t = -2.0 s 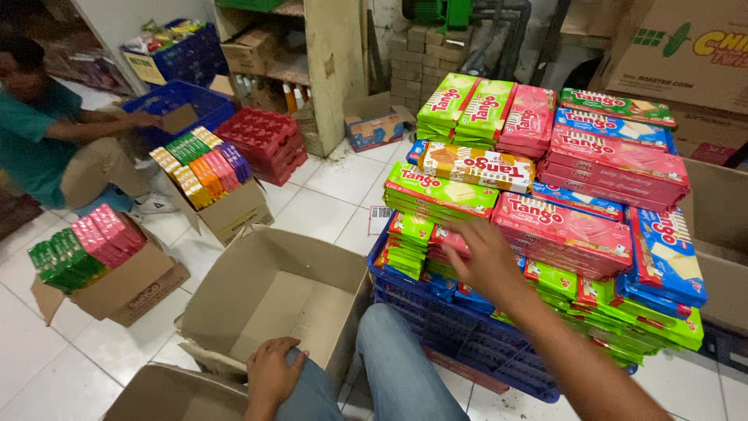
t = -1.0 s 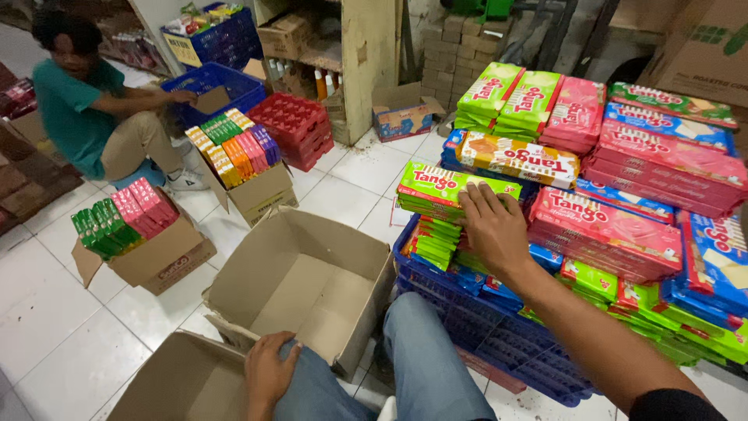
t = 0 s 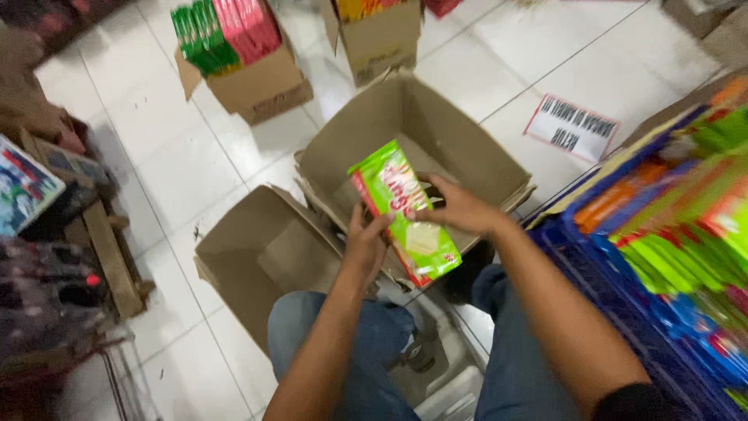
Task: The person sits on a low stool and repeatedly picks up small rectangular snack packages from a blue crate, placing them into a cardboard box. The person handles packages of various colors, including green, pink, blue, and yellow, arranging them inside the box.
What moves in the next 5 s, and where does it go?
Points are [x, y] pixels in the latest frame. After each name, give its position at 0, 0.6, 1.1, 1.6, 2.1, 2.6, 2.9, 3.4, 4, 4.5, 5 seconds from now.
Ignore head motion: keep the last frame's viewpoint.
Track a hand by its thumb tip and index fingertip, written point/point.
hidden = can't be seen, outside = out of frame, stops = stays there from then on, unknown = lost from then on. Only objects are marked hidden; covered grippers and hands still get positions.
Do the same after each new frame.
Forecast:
stack of green Tango wafer packs: [406, 214] [405, 226] [389, 243] [400, 233] stops
stack of pink Tango wafer packs: outside outside outside outside outside outside outside [560, 169] [416, 200] [430, 230] [427, 220]
left hand: [398, 218]/[379, 197] [369, 242]/[339, 227] [370, 241]/[345, 224] [462, 172]/[462, 158] outside outside outside [512, 236]/[521, 142] [399, 210]/[407, 190] [422, 231]/[431, 222] [633, 230]/[641, 218]
right hand: [409, 219]/[413, 180] [403, 233]/[412, 214] [398, 253]/[395, 238] [437, 205]/[438, 206] outside outside outside [536, 255]/[550, 187] [475, 252]/[472, 231] [483, 244]/[480, 230] [684, 388]/[685, 368]

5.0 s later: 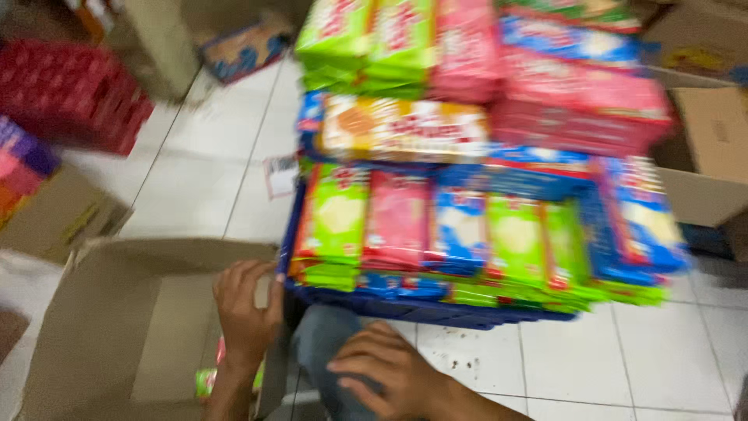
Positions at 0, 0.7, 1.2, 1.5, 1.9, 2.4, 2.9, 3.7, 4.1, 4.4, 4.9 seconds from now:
stack of blue Tango wafer packs: [637, 219] [637, 219] [627, 200] [701, 229] [579, 264] [166, 340] [202, 315] [252, 317] [249, 307] stops
yellow and white Tango wafer pack: [403, 129] [403, 129] [403, 129] [403, 129] [403, 129] [403, 129] [403, 129] [403, 129] [403, 129] [403, 129] [380, 118]
left hand: [278, 282]/[274, 271] [473, 202]/[476, 151] [518, 207]/[584, 163] [510, 199]/[560, 167] [506, 309]/[491, 249] [179, 376]/[147, 355] [202, 316]/[207, 302] [253, 330]/[261, 318] [268, 346]/[267, 345] [242, 291]/[243, 295] [370, 280]/[369, 240]
right hand: [343, 386]/[331, 374] [593, 164]/[621, 96] [587, 237]/[619, 193] [665, 275]/[695, 226] [570, 352]/[623, 265] [226, 376]/[222, 320] [226, 397]/[210, 379] [256, 403]/[264, 408] [231, 367]/[244, 365] [263, 372]/[255, 374] [392, 175]/[396, 121]

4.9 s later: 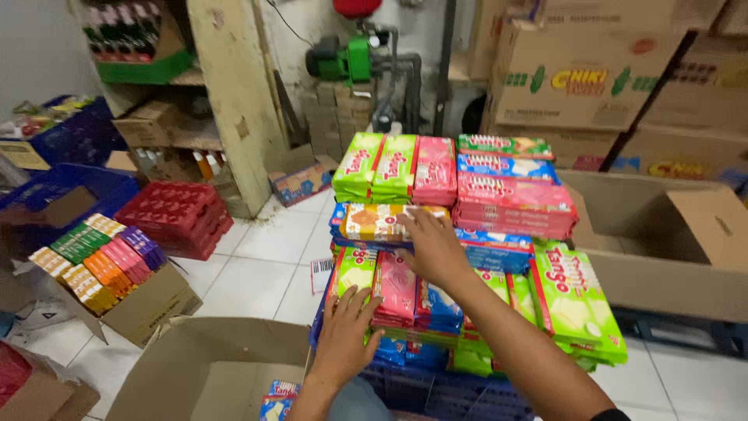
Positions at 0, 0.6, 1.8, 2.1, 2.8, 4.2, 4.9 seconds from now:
yellow and white Tango wafer pack: [392, 222] [305, 264] [287, 401] [282, 397] stops
stack of pink Tango wafer packs: [514, 205] [514, 205] [514, 205] [514, 205] [514, 205] [196, 360] [285, 377]
left hand: [382, 337]/[381, 305] [334, 309]/[309, 279] [291, 420]/[287, 419] outside [393, 309]/[397, 292] [213, 368]/[179, 382] [283, 376]/[282, 396]
right hand: [399, 258]/[399, 223] [343, 297]/[331, 276] unknown

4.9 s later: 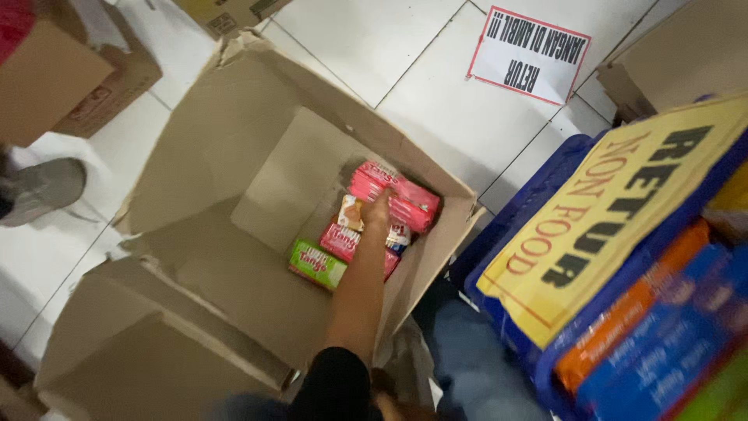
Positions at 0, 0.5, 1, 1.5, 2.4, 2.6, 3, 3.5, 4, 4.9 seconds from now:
stack of pink Tango wafer packs: [395, 195] [420, 179] stops
stack of blue Tango wafer packs: hidden hidden hidden hidden hidden hidden outside [348, 221] [403, 196] [418, 196]
left hand: [394, 194]/[381, 207] [382, 204]/[384, 204] outside outside unknown
right hand: [364, 376]/[360, 380] outside/[379, 401] unknown

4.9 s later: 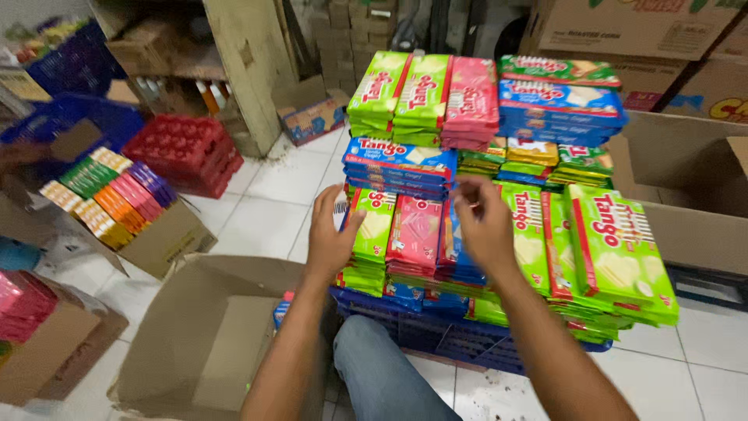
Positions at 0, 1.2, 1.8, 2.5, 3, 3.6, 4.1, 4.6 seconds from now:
stack of blue Tango wafer packs: [400, 166] [376, 200] [254, 355] [296, 367] [283, 385] stops
green Tango wafer pack: [611, 246] [611, 246] [611, 246] [611, 246] [611, 246] [611, 246] [604, 241] [526, 257]
left hand: [363, 219]/[343, 196] [319, 236]/[315, 224] [255, 368]/[246, 358] [296, 349]/[274, 383] [286, 341]/[289, 342] [458, 304]/[460, 271] [450, 291]/[453, 253] [410, 278]/[374, 235]
right hand: [455, 212]/[452, 200] [406, 212]/[429, 193] [261, 337]/[263, 305] [287, 374]/[281, 381] [293, 367]/[284, 373] [514, 298]/[523, 293] [575, 271]/[598, 243] [523, 321]/[537, 270]

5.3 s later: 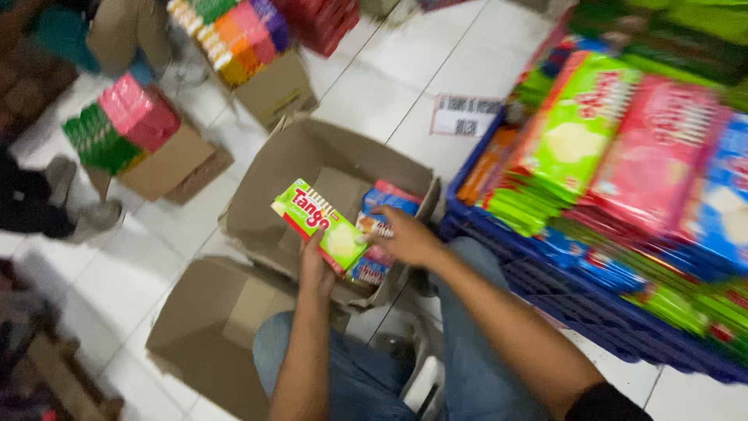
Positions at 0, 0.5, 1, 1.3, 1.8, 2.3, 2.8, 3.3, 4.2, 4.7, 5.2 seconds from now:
green Tango wafer pack: [319, 226] [363, 234] [381, 229] [381, 229] [381, 229] [381, 229] [381, 229] hidden hidden hidden hidden
stack of blue Tango wafer packs: outside outside outside outside outside outside outside [347, 219] [386, 237] stops
left hand: [328, 229]/[324, 229] [366, 240]/[363, 243] [371, 243]/[375, 246] [366, 205]/[373, 209] outside outside outside [360, 214]/[354, 219] [406, 255]/[404, 263] [389, 252]/[394, 254] outside
right hand: [371, 249]/[374, 222] [376, 249]/[371, 240] [383, 243]/[391, 248] [421, 258]/[415, 251] outside outside outside [401, 259]/[393, 230] [387, 301]/[384, 304] [395, 287]/[397, 294] outside

